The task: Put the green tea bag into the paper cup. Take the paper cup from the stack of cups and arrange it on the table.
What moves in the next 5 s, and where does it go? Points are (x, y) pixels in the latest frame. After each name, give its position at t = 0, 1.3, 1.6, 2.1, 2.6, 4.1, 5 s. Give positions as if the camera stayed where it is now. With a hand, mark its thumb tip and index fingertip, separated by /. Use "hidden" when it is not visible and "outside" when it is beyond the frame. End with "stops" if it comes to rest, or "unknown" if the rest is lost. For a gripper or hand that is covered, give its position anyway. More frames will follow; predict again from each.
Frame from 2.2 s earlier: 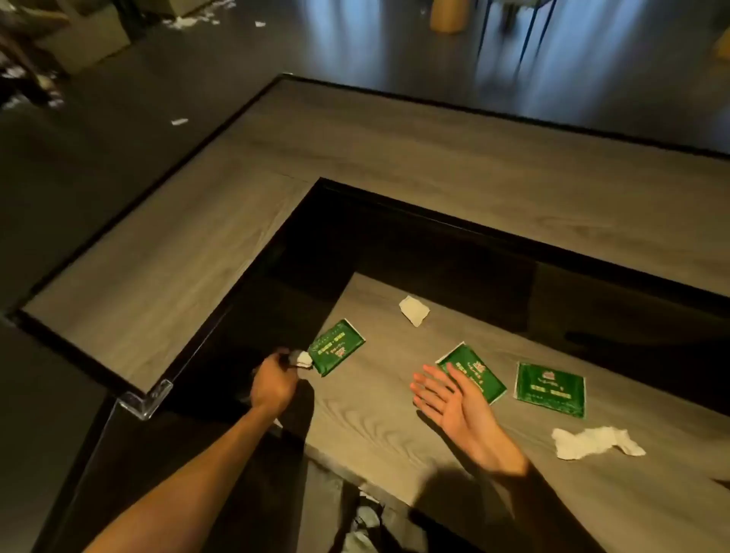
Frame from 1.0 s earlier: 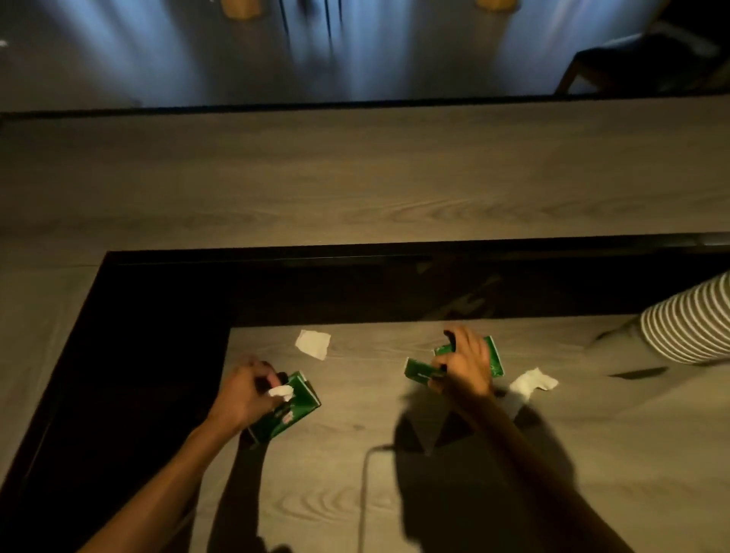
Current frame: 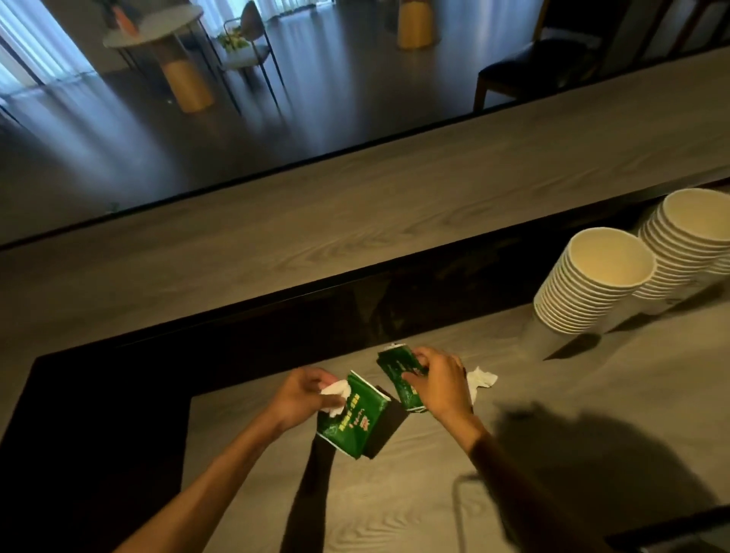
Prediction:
green tea bag: (404, 372) outside outside outside outside hidden hidden
long torn white tissue: (480, 381) hidden hidden outside outside hidden hidden
left hand: (339, 403)/(337, 387) (698, 510)/outside outside outside outside outside (608, 384)/(618, 390)
right hand: (407, 374)/(408, 356) (727, 541)/outside outside outside outside outside (675, 350)/(668, 351)

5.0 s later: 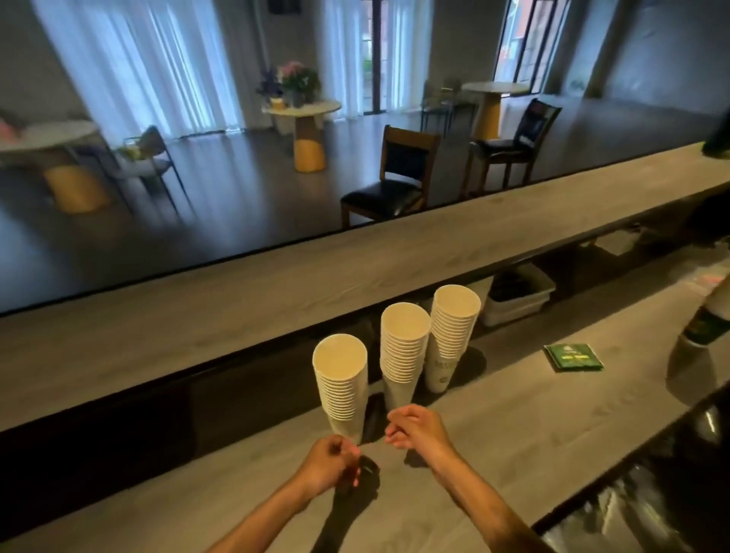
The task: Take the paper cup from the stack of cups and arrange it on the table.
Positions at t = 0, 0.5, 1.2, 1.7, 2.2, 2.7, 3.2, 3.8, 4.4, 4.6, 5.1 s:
stack of white paper cups: (342, 388) (338, 384) (182, 365) outside hidden hidden hidden outside outside outside hidden
left hand: (354, 457)/(358, 461) (367, 410)/(322, 364) (185, 398)/(164, 351) outside unknown
right hand: (389, 418)/(387, 419) (361, 408)/(362, 412) (247, 437)/(251, 384) outside outside outside outside outside outside outside outside

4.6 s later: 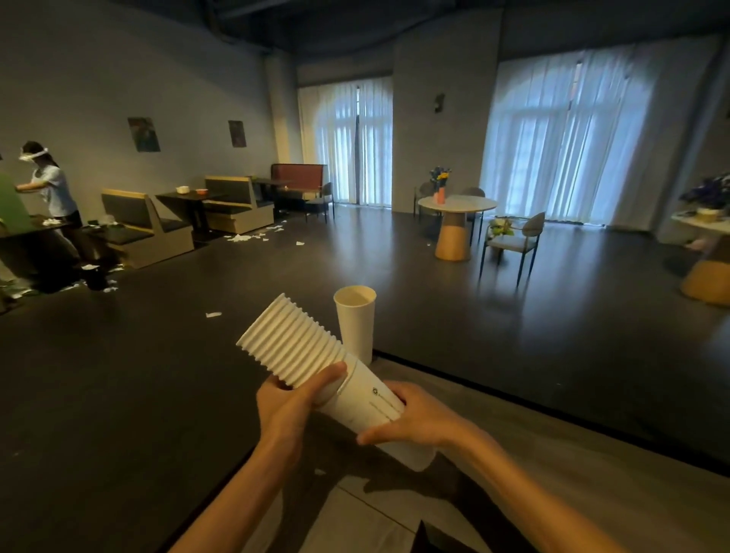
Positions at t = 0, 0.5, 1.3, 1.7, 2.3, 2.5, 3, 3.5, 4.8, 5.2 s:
stack of white paper cups: (333, 379) (246, 320) (322, 373) (400, 398) (321, 329) (306, 334) (371, 362) (492, 411) (563, 435) (611, 440)
white paper cup: hidden (398, 349) (404, 328) stops
white paper cup: hidden hidden hidden hidden (489, 374) (467, 349) (479, 332) stops
left hand: (340, 377)/(305, 353) (249, 313)/(223, 319) (324, 373)/(304, 346) (400, 381)/(368, 371) (327, 329)/(290, 322) (305, 326)/(272, 322) (380, 354)/(341, 334) (512, 405)/(460, 375) (578, 424)/(511, 371) (674, 428)/(560, 366)
right hand: (361, 437)/(362, 394) (381, 372)/(403, 334) (416, 395)/(421, 377) (443, 410)/(434, 428) (445, 408)/(465, 359) (436, 386)/(459, 344) (446, 408)/(462, 375) (526, 476)/(518, 444) (608, 420)/(559, 443) (650, 502)/(614, 476)

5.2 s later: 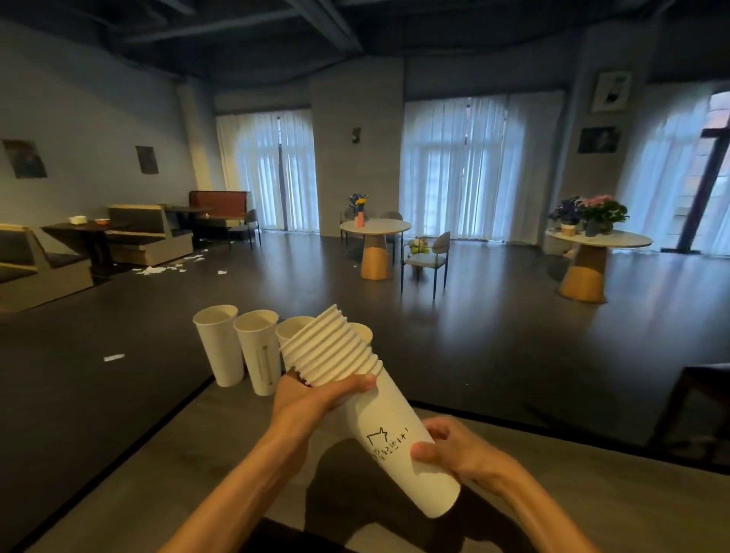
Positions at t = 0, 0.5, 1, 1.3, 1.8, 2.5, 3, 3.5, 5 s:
stack of white paper cups: (371, 408) (312, 342) (297, 347) (328, 375) (447, 432) (317, 344) (411, 398) (537, 443) (567, 453)
white paper cup: hidden (415, 405) (403, 372) stops
white paper cup: hidden hidden hidden hidden hidden (482, 401) (465, 418) stops
left hand: (378, 386)/(337, 354) (318, 335)/(269, 317) (295, 351)/(268, 317) (328, 362)/(304, 329) (453, 398)/(412, 366) (315, 326)/(279, 312) (417, 374)/(384, 335) (546, 407)/(499, 370) (581, 415)/(515, 365)
right hand: (396, 453)/(396, 441) (400, 451)/(409, 400) (383, 410)/(405, 375) (399, 431)/(420, 404) (466, 486)/(459, 464) (451, 435)/(473, 396) (464, 444)/(477, 425) (559, 526)/(541, 477) (583, 439)/(555, 459)

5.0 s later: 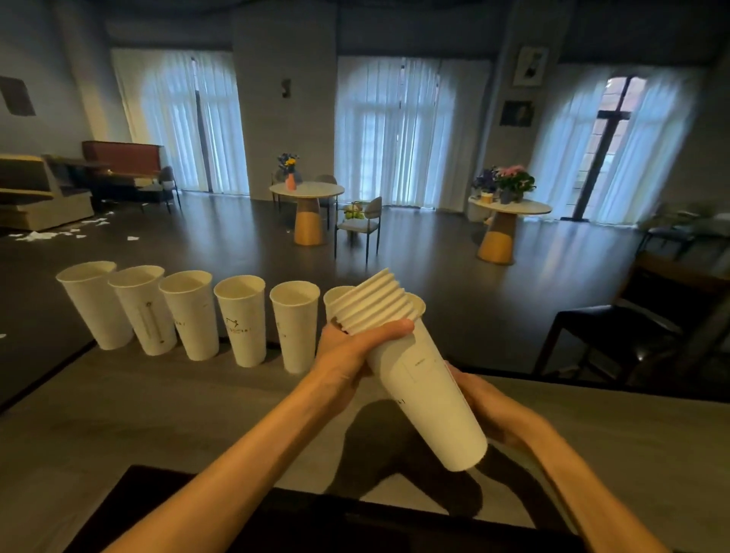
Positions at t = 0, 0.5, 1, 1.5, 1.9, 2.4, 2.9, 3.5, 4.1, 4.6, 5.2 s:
stack of white paper cups: (411, 368) (394, 314) (323, 290) (353, 355) (437, 429) (443, 370) (464, 323) (516, 331) (658, 368) (654, 292) (584, 302)
white paper cup: hidden (471, 398) (458, 343) (513, 345) stops
white paper cup: hidden hidden hidden hidden hidden (503, 529) (571, 378) (533, 340) (641, 354) stops
white paper cup: hidden hidden hidden hidden hidden hidden hidden hidden hidden (645, 392) (591, 350)
left hand: (418, 333)/(380, 299) (405, 286)/(360, 266) (318, 264)/(280, 252) (343, 306)/(336, 287) (424, 365)/(424, 334) (485, 391)/(452, 329) (484, 296)/(423, 261) (547, 295)/(468, 273) (696, 324)/(622, 301) (710, 270)/(605, 236) (613, 269)/(547, 246)
right hand: (436, 360)/(420, 381) (461, 441)/(470, 385) (432, 377)/(462, 350) (452, 399)/(470, 378) (451, 476)/(447, 463) outside/(514, 463) (527, 403)/(555, 372) (502, 393)/(513, 350) (699, 380)/(616, 387) (620, 426)/(620, 381) (566, 389)/(574, 353)

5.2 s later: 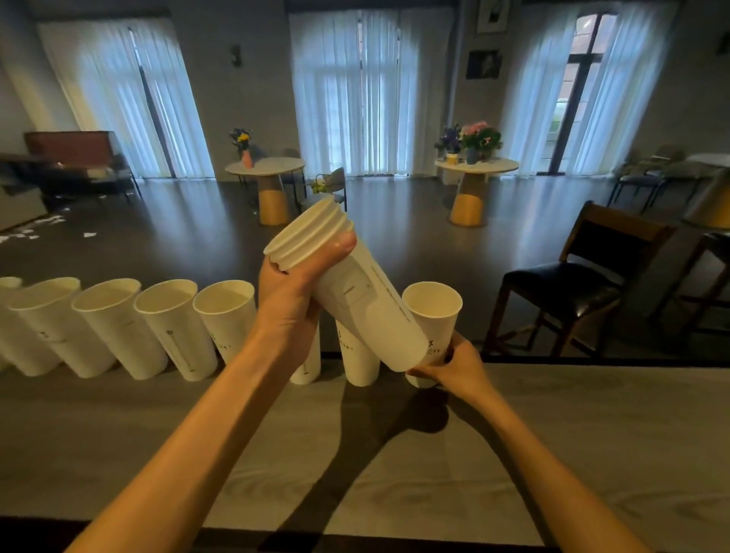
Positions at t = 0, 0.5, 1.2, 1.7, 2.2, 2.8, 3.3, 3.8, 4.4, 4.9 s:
stack of white paper cups: (348, 285) (510, 351) (522, 284) (458, 280) (590, 347) (615, 341) (562, 254) (627, 288) outside (682, 273)
white paper cup: (431, 328) (443, 360) stops
white paper cup: hidden hidden (542, 396) (510, 326) (518, 331) (532, 338) stops
white paper cup: hidden hidden hidden hidden hidden hidden hidden hidden outside (707, 356)
left hand: (348, 246)/(325, 220) (526, 314)/(500, 288) (573, 267)/(490, 215) (486, 242)/(438, 215) (619, 300)/(585, 274) (685, 310)/(611, 267) (574, 201)/(551, 196) (653, 226)/(617, 214) outside/(724, 261) outside/(664, 208)
right hand: (407, 372)/(428, 331) (537, 346)/(494, 376) (521, 433)/(539, 396) (473, 372)/(494, 340) (584, 350)/(582, 376) (613, 419)/(610, 362) (548, 373)/(567, 337) (607, 375)/(616, 356) (710, 428)/outside (669, 370)/(704, 340)

